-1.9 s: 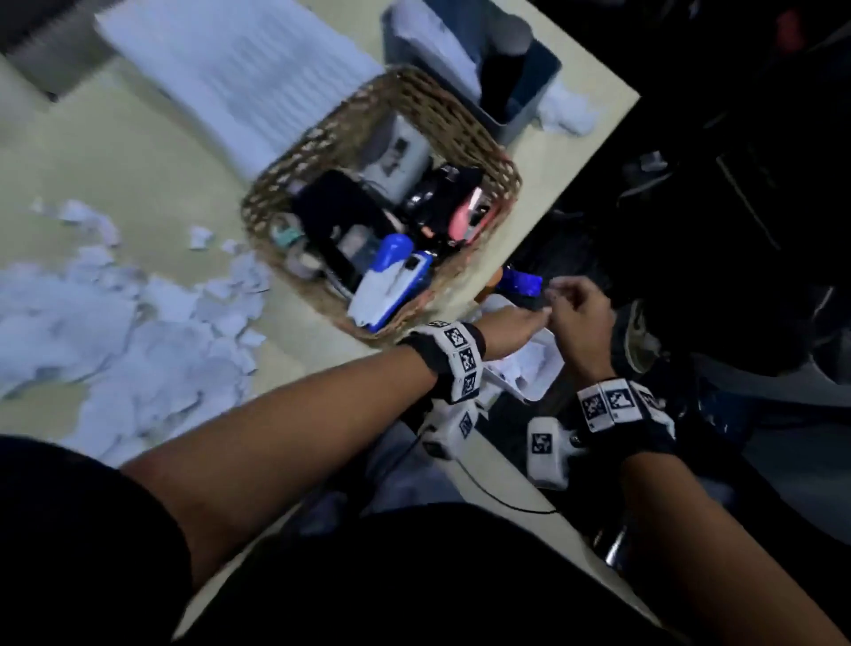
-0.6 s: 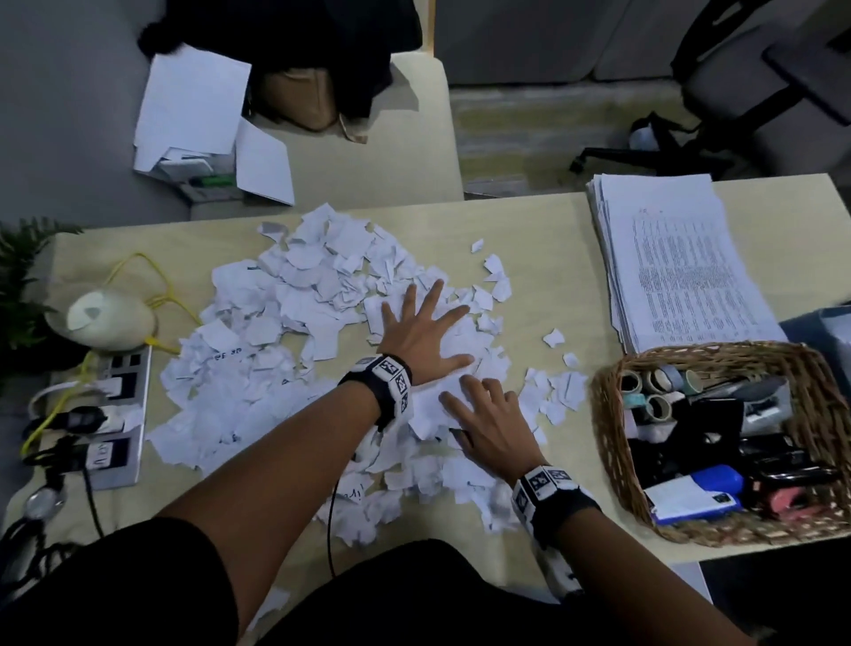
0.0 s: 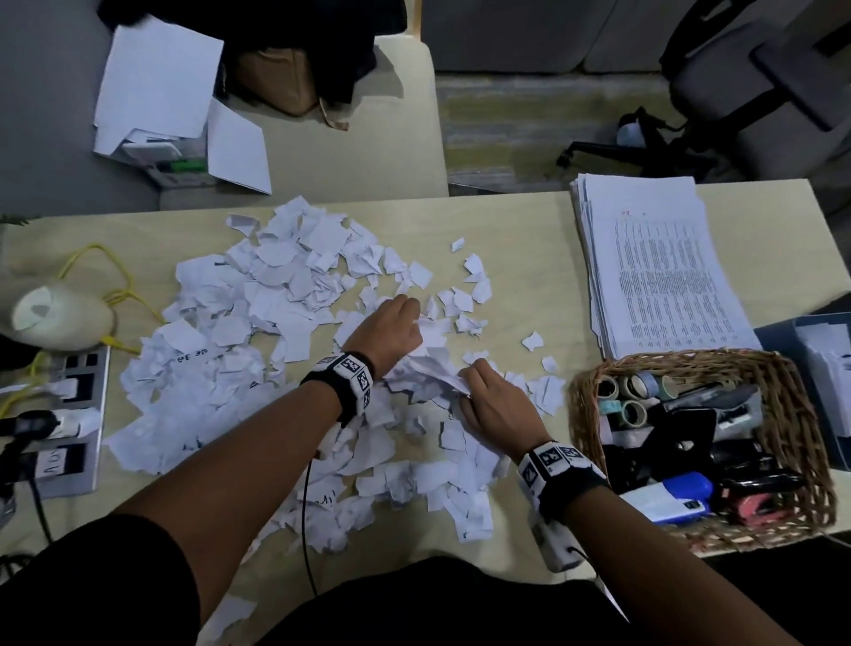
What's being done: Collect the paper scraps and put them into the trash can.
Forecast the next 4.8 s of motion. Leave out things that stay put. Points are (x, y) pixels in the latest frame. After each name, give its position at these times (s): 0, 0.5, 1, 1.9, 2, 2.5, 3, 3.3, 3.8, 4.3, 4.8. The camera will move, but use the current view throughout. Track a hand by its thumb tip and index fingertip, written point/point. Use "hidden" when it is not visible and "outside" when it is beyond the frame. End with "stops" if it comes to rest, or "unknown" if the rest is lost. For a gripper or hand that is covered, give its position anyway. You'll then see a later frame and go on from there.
bunch of white paper scraps: (428, 366) (412, 354) (405, 364) (515, 432) (565, 475) outside (635, 588) (605, 557) (646, 580) hidden hidden
left hand: (412, 326)/(408, 324) (377, 314)/(375, 317) (373, 345)/(377, 333) (495, 400)/(482, 411) (553, 426)/(536, 441) outside (641, 560)/(627, 550) (609, 537)/(600, 528) (653, 578)/(648, 559) (646, 594)/(647, 595) (427, 417)/(438, 414)
right hand: (458, 393)/(466, 388) (441, 389)/(457, 396) (434, 378)/(441, 371) (628, 429)/(601, 420) (681, 474)/(652, 460) outside (704, 623)/(681, 617) (601, 562)/(605, 551) (647, 581)/(658, 576) (696, 606)/(695, 601) (479, 466)/(513, 403)

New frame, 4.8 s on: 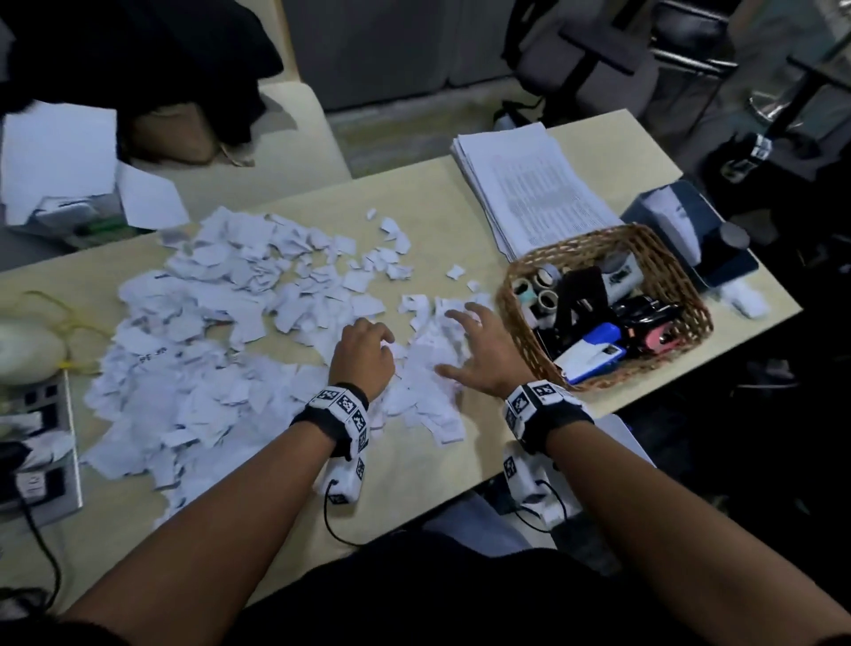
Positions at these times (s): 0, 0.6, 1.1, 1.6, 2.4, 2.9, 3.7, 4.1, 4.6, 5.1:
bunch of white paper scraps: (428, 349) (414, 322) (428, 319) (479, 322) (516, 358) (737, 446) (601, 454) (636, 471) hidden hidden
left hand: (380, 345)/(390, 342) (390, 257)/(385, 237) (433, 255)/(425, 250) (484, 368)/(463, 318) (476, 323)/(468, 311) (752, 401)/(730, 403) (600, 435)/(595, 437) (641, 448)/(625, 447) (523, 394)/(521, 395) (344, 370)/(348, 351)
right hand: (434, 369)/(448, 314) (428, 361)/(429, 351) (453, 315)/(445, 293) (502, 286)/(501, 270) (550, 329)/(556, 314) (792, 445)/(825, 442) (602, 461)/(606, 448) (641, 474)/(646, 460) (544, 381)/(544, 376) (434, 450)/(425, 369)

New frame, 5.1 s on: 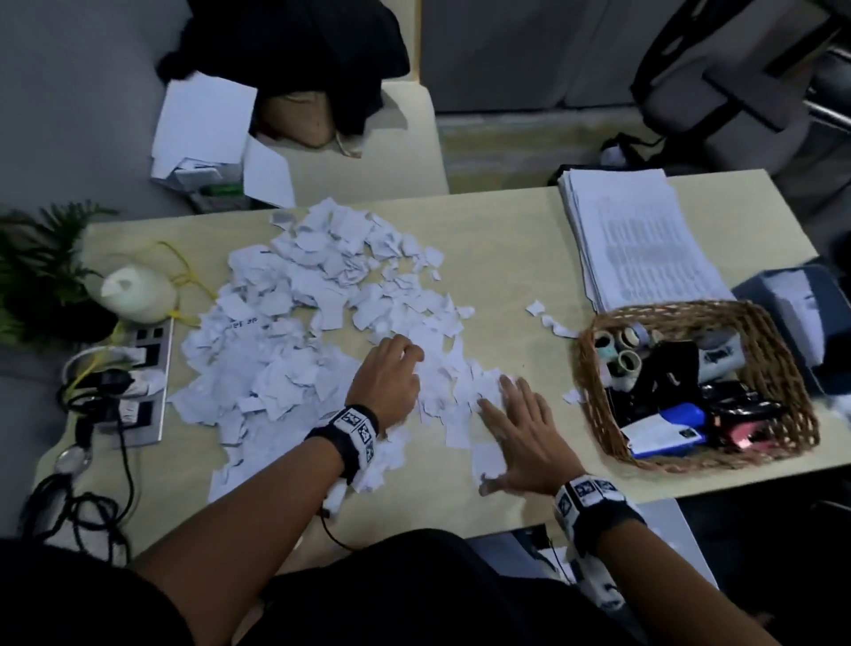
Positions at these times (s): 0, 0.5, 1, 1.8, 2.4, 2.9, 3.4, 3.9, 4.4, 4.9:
pile of torn white paper scraps: (299, 340) (298, 363) (296, 372) (315, 373) (333, 377) (317, 378) (311, 373) (296, 348) stops
bunch of white paper scraps: hidden hidden hidden hidden hidden (385, 334) (391, 338) (437, 344) (439, 355) (459, 366)
left hand: (407, 380)/(415, 363) (466, 370)/(456, 342) (484, 414)/(498, 382) (362, 313)/(339, 300) (387, 279)/(376, 262) (388, 355)/(376, 317) (354, 310)/(352, 294) (391, 310)/(386, 315) (423, 339)/(401, 314) (410, 360)/(405, 360)
right hand: (476, 483)/(484, 398) (520, 378)/(544, 340) (495, 331)/(497, 304) (366, 287)/(369, 238) (411, 301)/(413, 271) (395, 380)/(384, 321) (434, 355)/(415, 336) (482, 336)/(498, 362) (461, 353)/(459, 320) (489, 365)/(493, 360)

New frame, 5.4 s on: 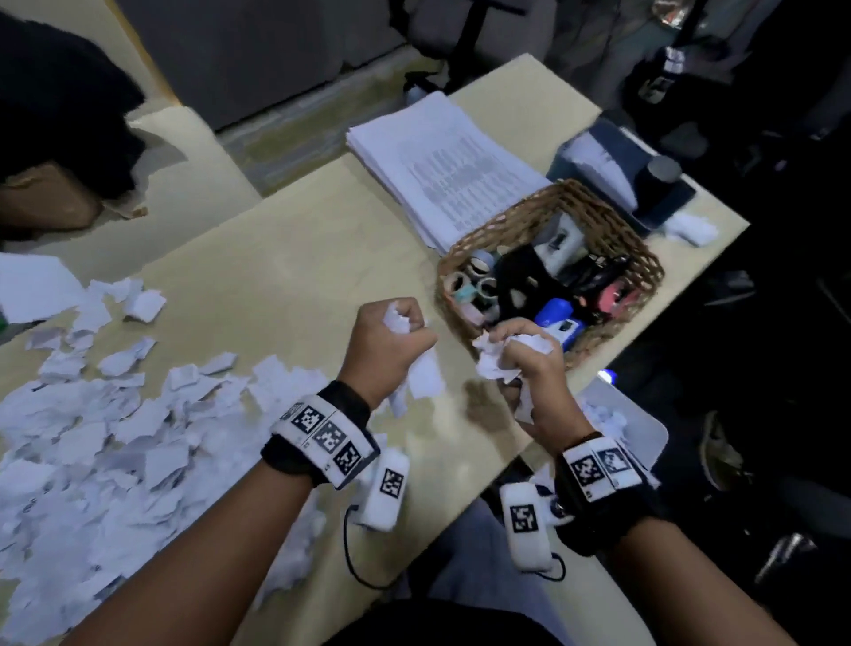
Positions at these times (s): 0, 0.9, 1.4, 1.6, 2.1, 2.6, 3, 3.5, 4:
pile of torn white paper scraps: (126, 466) (126, 466) (126, 466) (126, 466) (126, 466) (126, 466) (143, 498) (129, 506) (140, 501)
bunch of white paper scraps: (492, 360) (611, 421) (613, 424) (648, 424) hidden hidden hidden hidden hidden
bunch of white paper scraps: hidden hidden hidden hidden hidden hidden (135, 527) (92, 525) (72, 563)
left hand: (434, 338)/(415, 341) (601, 400)/(591, 401) (601, 388)/(588, 394) (641, 390)/(627, 397) (492, 378)/(496, 387) (177, 463)/(185, 455) (170, 516)/(115, 518) (13, 588)/outside (11, 576)/(13, 600)
right hand: (504, 358)/(505, 350) (624, 419)/(624, 420) (635, 416)/(623, 416) (662, 399)/(646, 404) (507, 355)/(507, 328) (349, 483)/(327, 378) (225, 499)/(178, 419) (153, 519)/(104, 476) (91, 587)/(54, 543)

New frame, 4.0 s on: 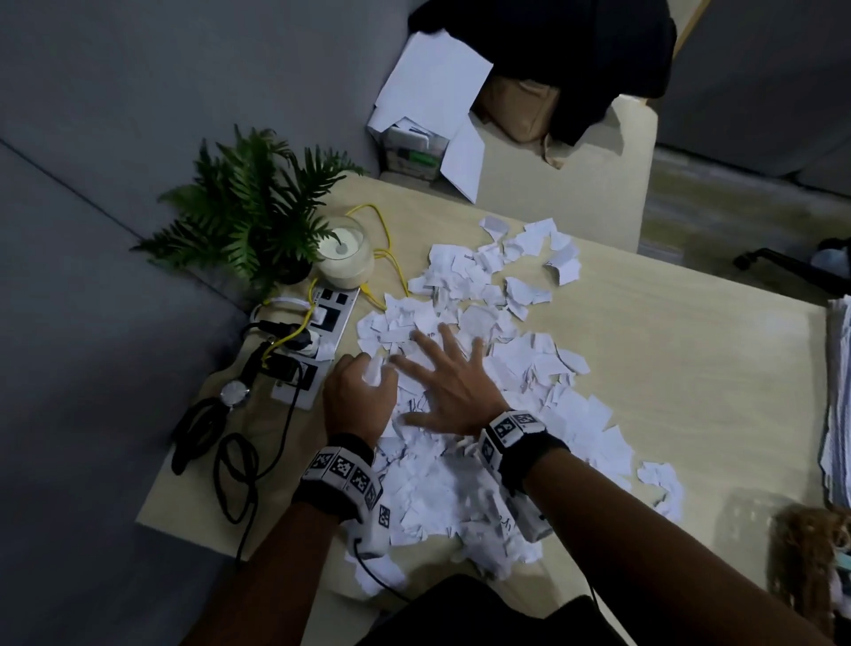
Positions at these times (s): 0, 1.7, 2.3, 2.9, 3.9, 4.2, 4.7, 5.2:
pile of torn white paper scraps: (472, 406) hidden hidden hidden (496, 433) (496, 433) (524, 406) (520, 374)
bunch of white paper scraps: (399, 386) outside outside outside hidden hidden hidden hidden
bunch of white paper scraps: hidden hidden hidden hidden hidden (498, 275) (511, 266) (523, 259)
left hand: (389, 368)/(378, 382) outside outside outside (544, 398)/(555, 395) (491, 373)/(495, 347) (481, 279)/(465, 246) (511, 246)/(510, 245)
right hand: (400, 417)/(399, 361) outside outside outside (597, 535)/(650, 463) (581, 530)/(620, 448) (555, 305)/(569, 257) (503, 283)/(536, 222)

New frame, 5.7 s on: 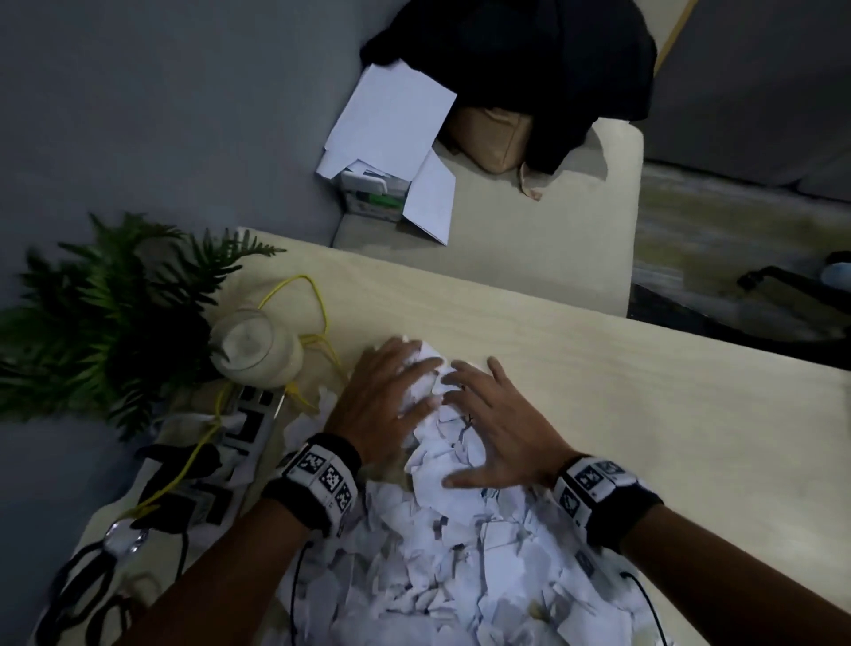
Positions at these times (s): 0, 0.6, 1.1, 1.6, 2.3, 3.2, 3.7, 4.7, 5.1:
pile of torn white paper scraps: (452, 539) (417, 618) (413, 644) outside stops
bunch of white paper scraps: (432, 400) (458, 465) (448, 450) (471, 481) outside outside outside hidden hidden
left hand: (437, 396)/(439, 362) (428, 431)/(423, 425) (484, 395)/(478, 351) (451, 482)/(448, 448) (826, 642)/outside outside outside outside (386, 514)/(391, 498)
right hand: (441, 480)/(441, 400) (497, 495)/(482, 457) (418, 527)/(447, 440) (484, 508)/(496, 485) outside outside outside outside outside/(637, 581)

